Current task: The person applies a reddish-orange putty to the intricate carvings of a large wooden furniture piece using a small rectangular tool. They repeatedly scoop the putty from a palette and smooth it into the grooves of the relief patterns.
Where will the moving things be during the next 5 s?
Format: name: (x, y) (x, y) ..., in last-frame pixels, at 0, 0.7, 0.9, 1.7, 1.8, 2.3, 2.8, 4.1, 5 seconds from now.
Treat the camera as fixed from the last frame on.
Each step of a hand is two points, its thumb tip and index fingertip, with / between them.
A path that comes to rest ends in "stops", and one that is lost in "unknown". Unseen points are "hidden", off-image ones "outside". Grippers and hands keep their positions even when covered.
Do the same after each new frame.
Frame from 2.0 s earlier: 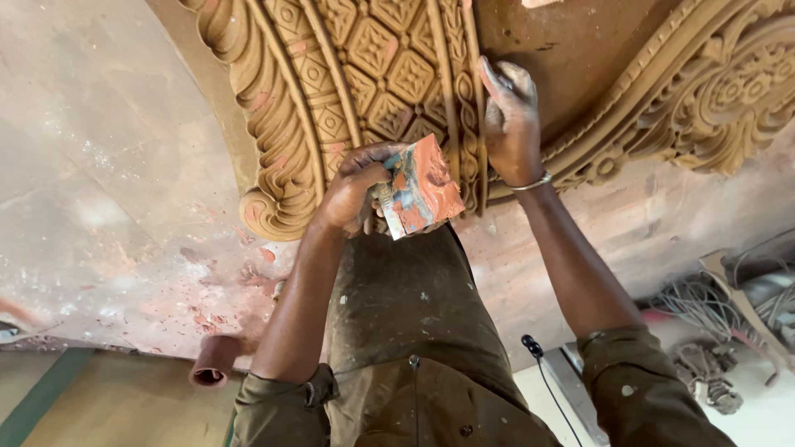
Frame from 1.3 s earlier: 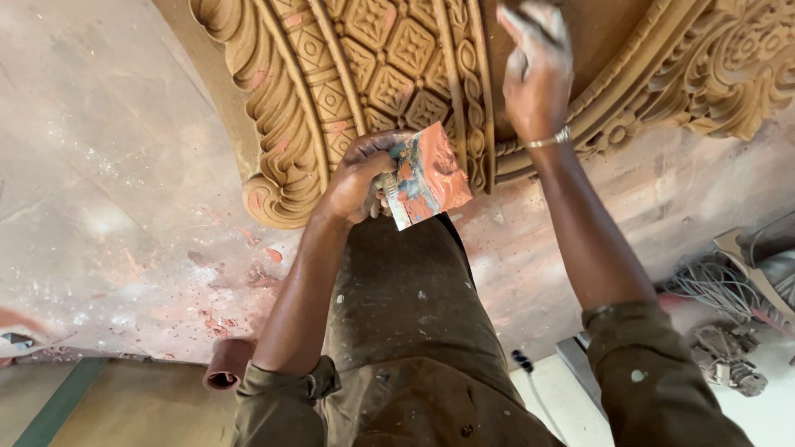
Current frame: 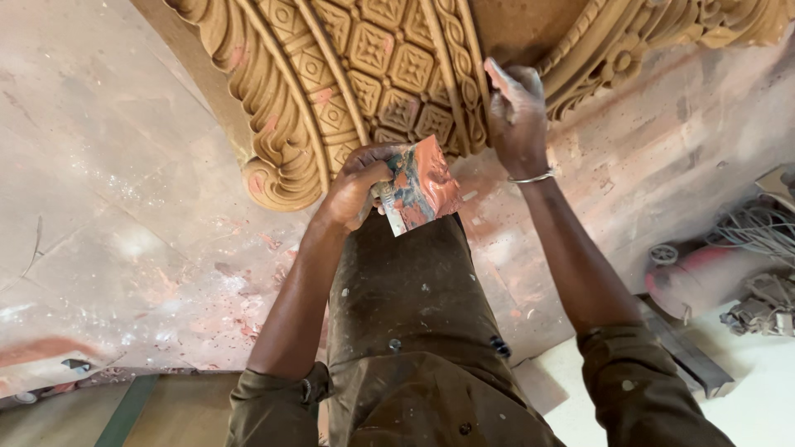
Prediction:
putty-covered metal scraper: (419, 186) (429, 201) (444, 204) (456, 235) (457, 238) (457, 240) (466, 238) (501, 229) (544, 195)
left hand: (390, 171)/(409, 155) (399, 191)/(423, 171) (417, 194)/(437, 177) (434, 226)/(449, 210) (435, 230)/(449, 211) (431, 233)/(448, 212) (443, 227)/(459, 210) (484, 216)/(508, 201) (528, 171)/(543, 162)
right hand: (500, 89)/(491, 64) (508, 121)/(482, 105) (511, 200)/(476, 192) (494, 194)/(488, 162) (503, 189)/(485, 166) (502, 186)/(490, 158) (525, 229)/(496, 226) (575, 231)/(551, 229) (649, 113)/(649, 87)

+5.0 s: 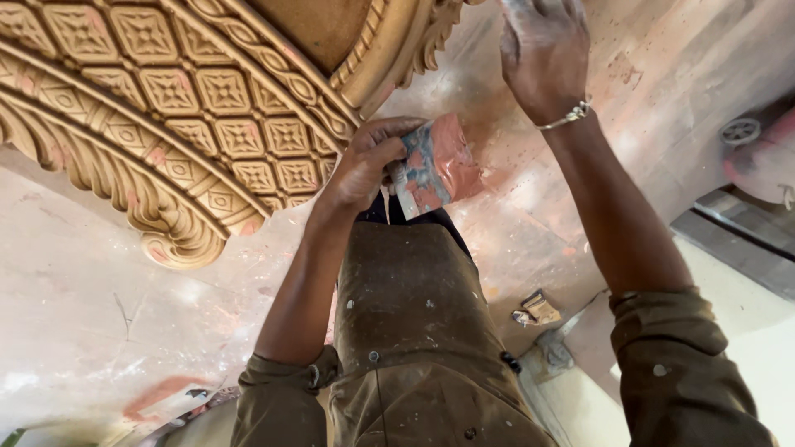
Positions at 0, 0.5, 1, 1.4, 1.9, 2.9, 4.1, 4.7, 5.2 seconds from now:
putty-covered metal scraper: (436, 166) (434, 138) (461, 100) (460, 99) (468, 80) (440, 37) (398, 166) (398, 144) (415, 49)
left hand: (402, 149)/(424, 127) (398, 119)/(424, 97) (420, 88)/(437, 60) (421, 87)/(441, 59) (430, 63)/(455, 35) (400, 41)/(414, 0) (365, 170)/(374, 139) (363, 149)/(374, 116) (371, 49)/(389, 10)
right hand: (521, 21)/outside (526, 18)/outside outside outside (545, 37)/(494, 54) outside (388, 27)/(348, 32) outside outside

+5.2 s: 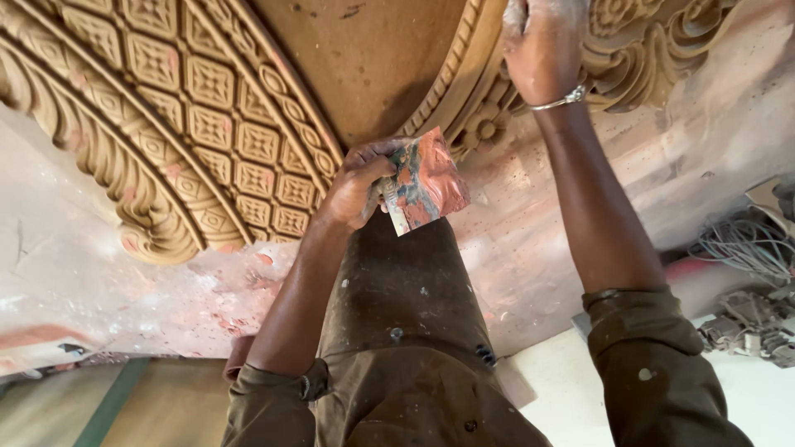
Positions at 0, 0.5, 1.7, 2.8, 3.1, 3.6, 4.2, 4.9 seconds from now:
putty-covered metal scraper: (425, 183) (422, 153) (451, 157) (486, 180) (467, 187) (457, 199) (442, 184) (448, 194)
left hand: (393, 170)/(416, 147) (388, 136)/(417, 122) (423, 131)/(446, 117) (455, 164)/(474, 144) (434, 178)/(455, 154) (428, 193)/(442, 170) (413, 180)/(425, 155) (420, 191)/(436, 167)
right hand: (516, 19)/(521, 3) (529, 3)/outside (584, 14)/outside (568, 156)/(524, 165) (499, 100)/(480, 98) (475, 87)/(448, 85) (490, 87)/(458, 78) (479, 70)/(442, 51)

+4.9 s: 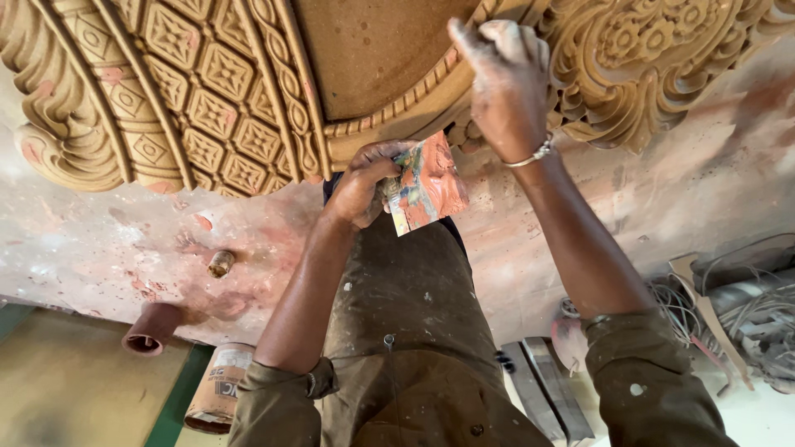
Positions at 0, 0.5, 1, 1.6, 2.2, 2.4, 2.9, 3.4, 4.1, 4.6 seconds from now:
putty-covered metal scraper: (425, 184) (427, 187) (452, 208) (469, 219) (465, 220) (464, 219) (491, 215) (469, 213) (465, 213) (477, 233)
left hand: (397, 173)/(419, 152) (401, 167)/(420, 146) (432, 189)/(452, 174) (450, 194)/(472, 178) (442, 199)/(467, 187) (448, 193)/(467, 184) (469, 190)/(493, 181) (449, 193)/(472, 180) (448, 190)/(469, 178) (472, 207)/(495, 200)
right hand: (487, 62)/(457, 27) (498, 117)/(469, 103) (535, 226)/(509, 213) (534, 159)/(561, 124) (531, 164)/(545, 128) (535, 209)/(525, 183) (572, 171)/(586, 150) (539, 150)/(572, 134) (541, 157)/(581, 139) (553, 257)/(541, 239)

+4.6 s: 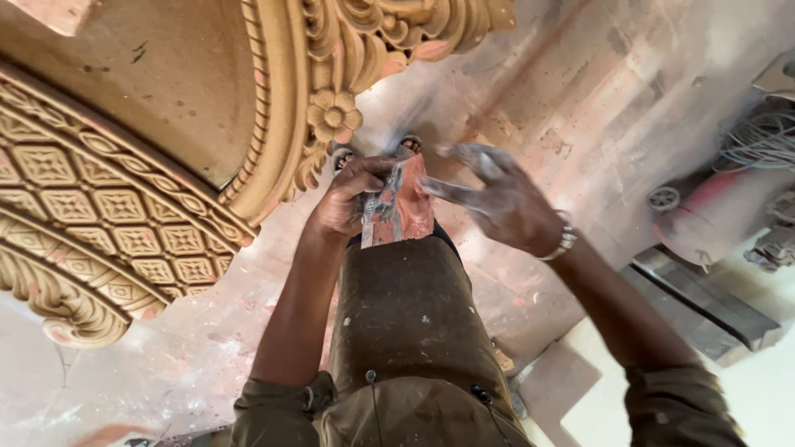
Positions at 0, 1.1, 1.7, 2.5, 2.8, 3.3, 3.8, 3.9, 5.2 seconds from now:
putty-covered metal scraper: (399, 202) (393, 197) (398, 196) (422, 161) (427, 170) (445, 162) (464, 165) (463, 165) (485, 107)
left hand: (376, 183)/(398, 163) (366, 188)/(387, 165) (368, 185)/(387, 163) (391, 154)/(409, 133) (398, 165)/(417, 144) (416, 157)/(432, 136) (434, 158)/(451, 137) (435, 157)/(451, 138) (452, 106)/(467, 83)
right hand: (466, 183)/(420, 178) (482, 81)/(462, 35) (442, 78)/(454, 28) (505, 89)/(492, 65) (505, 44)/(483, 22) (512, 60)/(492, 36) (533, 42)/(502, 16) (536, 40)/(511, 7) (573, 20)/outside

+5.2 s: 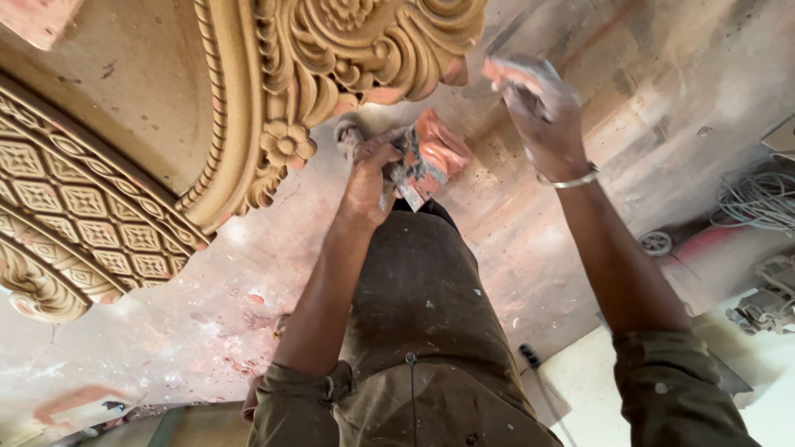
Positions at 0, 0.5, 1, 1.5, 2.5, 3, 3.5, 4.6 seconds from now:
putty-covered metal scraper: (429, 158) (416, 171) (430, 156) (423, 159) (422, 151) (427, 131) (392, 109) (265, 80)
left hand: (397, 152)/(415, 133) (386, 155)/(404, 140) (399, 135)/(420, 122) (394, 135)/(419, 123) (395, 123)/(417, 110) (401, 104)/(426, 92) (367, 88)/(397, 71) (224, 70)/(249, 41)
right hand: (504, 96)/(492, 73) (498, 72)/(476, 36) (493, 22)/outside (520, 15)/outside (521, 20)/outside (496, 98)/(458, 60) (445, 112)/(421, 62) outside

